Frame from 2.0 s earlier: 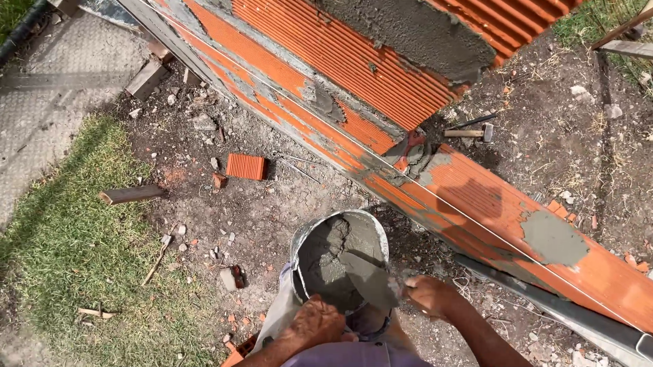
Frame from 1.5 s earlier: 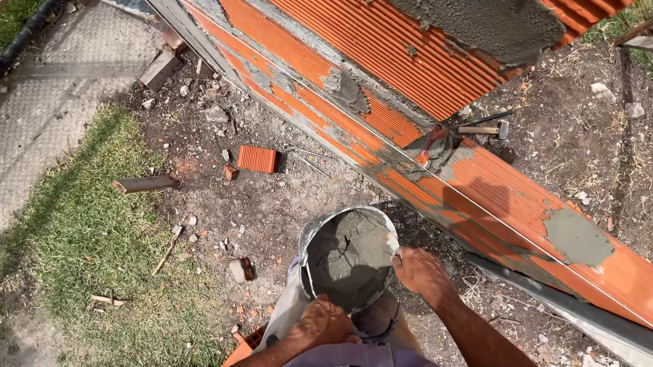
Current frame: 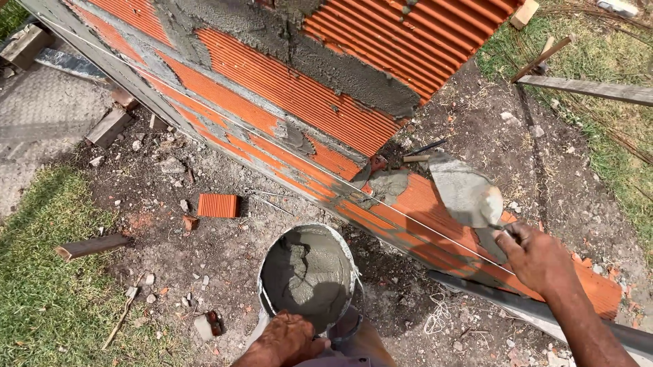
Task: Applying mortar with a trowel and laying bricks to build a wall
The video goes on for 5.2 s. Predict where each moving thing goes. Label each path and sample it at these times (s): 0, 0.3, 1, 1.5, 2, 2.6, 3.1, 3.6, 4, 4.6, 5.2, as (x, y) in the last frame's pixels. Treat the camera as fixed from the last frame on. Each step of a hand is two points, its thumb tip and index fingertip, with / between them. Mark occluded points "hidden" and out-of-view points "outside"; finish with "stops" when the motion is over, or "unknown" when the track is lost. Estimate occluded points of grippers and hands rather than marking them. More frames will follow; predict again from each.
steel trowel with wooden handle: (473, 201) (460, 220) (395, 207) (414, 195) (411, 200) (414, 202) (370, 279) (326, 266) (346, 264) (368, 259) (421, 219)
bucket of mortar: (307, 278) (306, 279) (303, 279) (305, 274) (309, 278) (311, 281) (312, 278) (310, 283) (310, 279) (317, 279) (320, 280)
left hand: (329, 344)/(302, 342) (326, 341)/(305, 339) (323, 336)/(305, 334) (325, 335)/(307, 334) (328, 337)/(308, 334) (336, 338)/(313, 340) (340, 344)/(314, 346) (331, 357)/(305, 358) (329, 350)/(304, 349) (336, 349)/(309, 346) (339, 349)/(312, 345)
right hand: (496, 233)/(502, 246) (486, 252)/(473, 259) (411, 230)/(405, 242) (429, 222)/(428, 232) (434, 223)/(444, 227) (443, 223)/(456, 230) (399, 290)/(402, 279) (342, 275)/(351, 276) (366, 287)/(375, 284) (392, 292)/(397, 302) (433, 252)/(436, 273)

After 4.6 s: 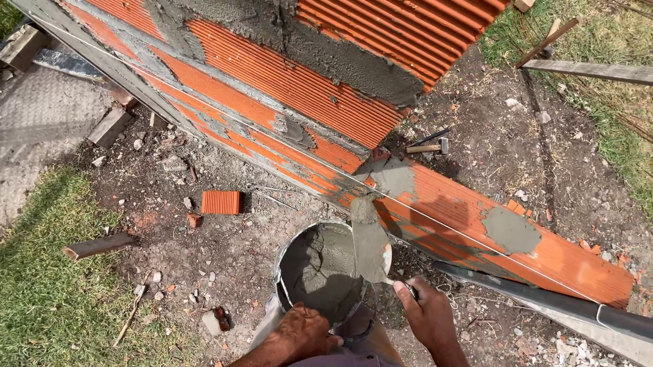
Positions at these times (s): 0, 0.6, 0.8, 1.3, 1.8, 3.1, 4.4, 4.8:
steel trowel with wooden handle: (372, 252) (425, 210) (432, 202) (414, 196) (425, 189) (347, 272) (372, 278) (412, 265)
bucket of mortar: (321, 273) (324, 274) (323, 271) (324, 273) (322, 272) (316, 278) (317, 319) (338, 316)
left hand: (342, 343)/(315, 341) (345, 343)/(318, 340) (346, 339)/(319, 338) (348, 337)/(321, 336) (350, 333)/(324, 335) (347, 347)/(316, 357) outside outside
right hand: (397, 285)/(403, 295) (439, 243)/(442, 265) (457, 236)/(468, 248) (438, 222)/(444, 220) (451, 209)/(466, 219) (364, 280)/(374, 281) (402, 284)/(421, 294) (443, 294)/(455, 312)

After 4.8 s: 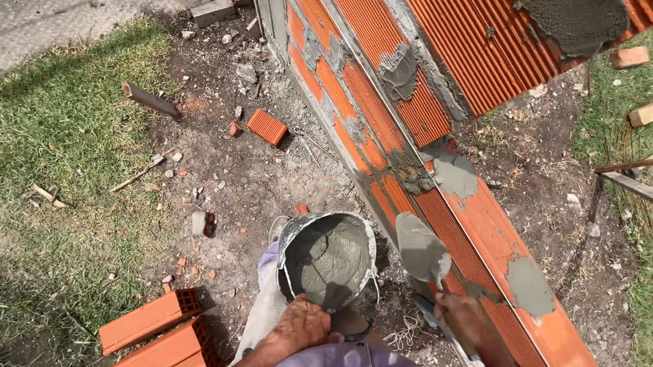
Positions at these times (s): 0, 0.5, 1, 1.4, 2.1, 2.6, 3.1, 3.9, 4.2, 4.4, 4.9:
steel trowel with wooden handle: (424, 254) (422, 226) (425, 215) (437, 221) (456, 260) (397, 245) (401, 220) (394, 217) (407, 217) (410, 223) (423, 218)
bucket of mortar: (326, 263) (313, 265) (308, 267) (312, 268) (324, 263) (331, 260) (320, 261) (318, 257) (320, 262) (321, 271) (323, 263)
left hand: (343, 341)/(318, 327) (333, 342)/(307, 336) (322, 340)/(299, 334) (323, 346)/(302, 329) (334, 340)/(312, 326) (339, 337)/(318, 320) (329, 340)/(307, 329) (331, 334)/(306, 325) (327, 342)/(305, 326) (304, 285)/(295, 274) (331, 339)/(311, 331)
right hand: (440, 294)/(442, 315) (408, 255)/(409, 269) (409, 237)/(414, 249) (418, 249)/(414, 262) (439, 284)/(441, 284) (416, 282)/(415, 297) (416, 241)/(416, 246) (405, 242)/(409, 249) (415, 240)/(418, 251) (418, 247)/(423, 254) (433, 251)/(442, 253)

